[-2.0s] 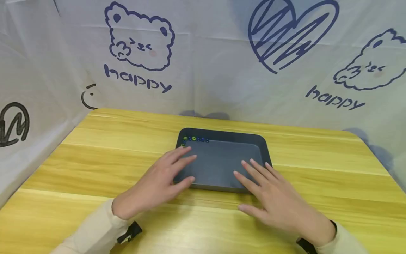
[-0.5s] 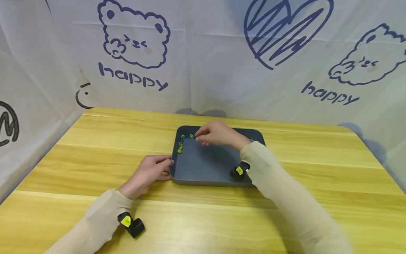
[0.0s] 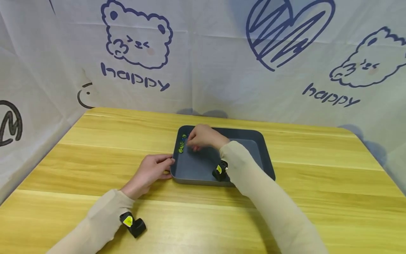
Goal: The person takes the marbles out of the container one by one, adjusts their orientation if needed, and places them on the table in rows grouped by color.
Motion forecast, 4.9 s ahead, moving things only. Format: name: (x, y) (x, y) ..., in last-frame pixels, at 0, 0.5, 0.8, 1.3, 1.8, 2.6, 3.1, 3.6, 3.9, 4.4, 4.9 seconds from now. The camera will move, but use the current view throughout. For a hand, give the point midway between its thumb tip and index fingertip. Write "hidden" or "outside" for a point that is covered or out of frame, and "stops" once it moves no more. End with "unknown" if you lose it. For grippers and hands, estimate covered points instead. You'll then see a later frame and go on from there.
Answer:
yellow-green glass marble: (180, 151) (180, 151) (181, 152) hidden hidden (181, 142) (188, 133) (203, 145) (204, 160) (203, 176) (190, 198)
right hand: (187, 144) (184, 149) (182, 149) (182, 151) (182, 151) (183, 142) (188, 133) (202, 145) (204, 160) (203, 175) (191, 194)

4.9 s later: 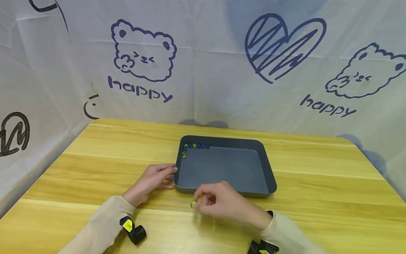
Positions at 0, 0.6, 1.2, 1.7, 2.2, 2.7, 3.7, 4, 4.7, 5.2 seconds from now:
yellow-green glass marble: (193, 205) (189, 213) stops
right hand: (194, 201) (190, 211) stops

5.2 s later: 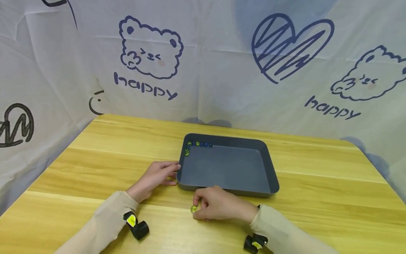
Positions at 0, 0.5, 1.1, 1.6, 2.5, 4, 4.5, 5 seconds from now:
yellow-green glass marble: (187, 153) (187, 153) (187, 153) (187, 153) (187, 153) (187, 155) (185, 148) (196, 158)
right hand: (194, 209) (195, 208) (198, 209) (197, 201) (194, 147) (187, 154) (187, 149) (196, 156)

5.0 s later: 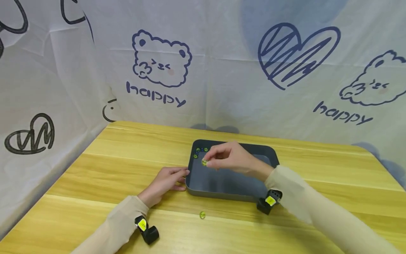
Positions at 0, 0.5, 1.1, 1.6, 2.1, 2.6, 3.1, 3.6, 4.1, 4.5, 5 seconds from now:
yellow-green glass marble: (204, 163) (222, 199) (227, 215) (225, 216) (224, 215) (223, 210) (221, 214) (220, 215) stops
right hand: (204, 161) (219, 194) (226, 211) (223, 212) (223, 211) (220, 206) (218, 212) (217, 213) (218, 213) (219, 215) (219, 217)

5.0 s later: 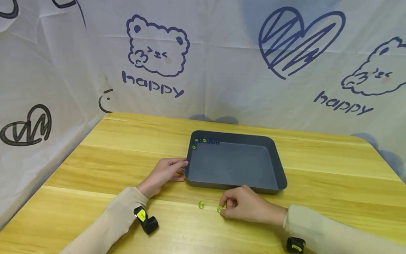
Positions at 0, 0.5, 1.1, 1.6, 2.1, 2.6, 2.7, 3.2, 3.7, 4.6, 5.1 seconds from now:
right hand: (218, 207) (218, 208) (217, 208) (217, 208) (219, 207) (223, 183) (222, 175) (217, 156) (207, 139) (197, 142) (195, 146)

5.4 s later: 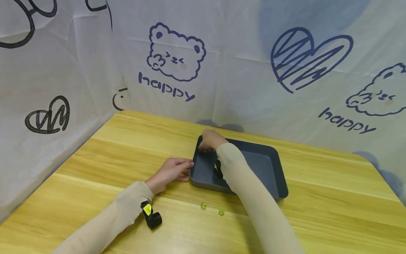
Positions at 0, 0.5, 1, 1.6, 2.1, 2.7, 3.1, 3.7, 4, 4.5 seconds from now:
yellow-green glass marble: (201, 149) (202, 148) (217, 131) (225, 130) (226, 141) (234, 144) (236, 148) (238, 160) (245, 163) (248, 172)
right hand: (201, 149) (203, 147) (215, 133) (223, 133) (223, 141) (232, 145) (234, 149) (235, 160) (241, 165) (244, 172)

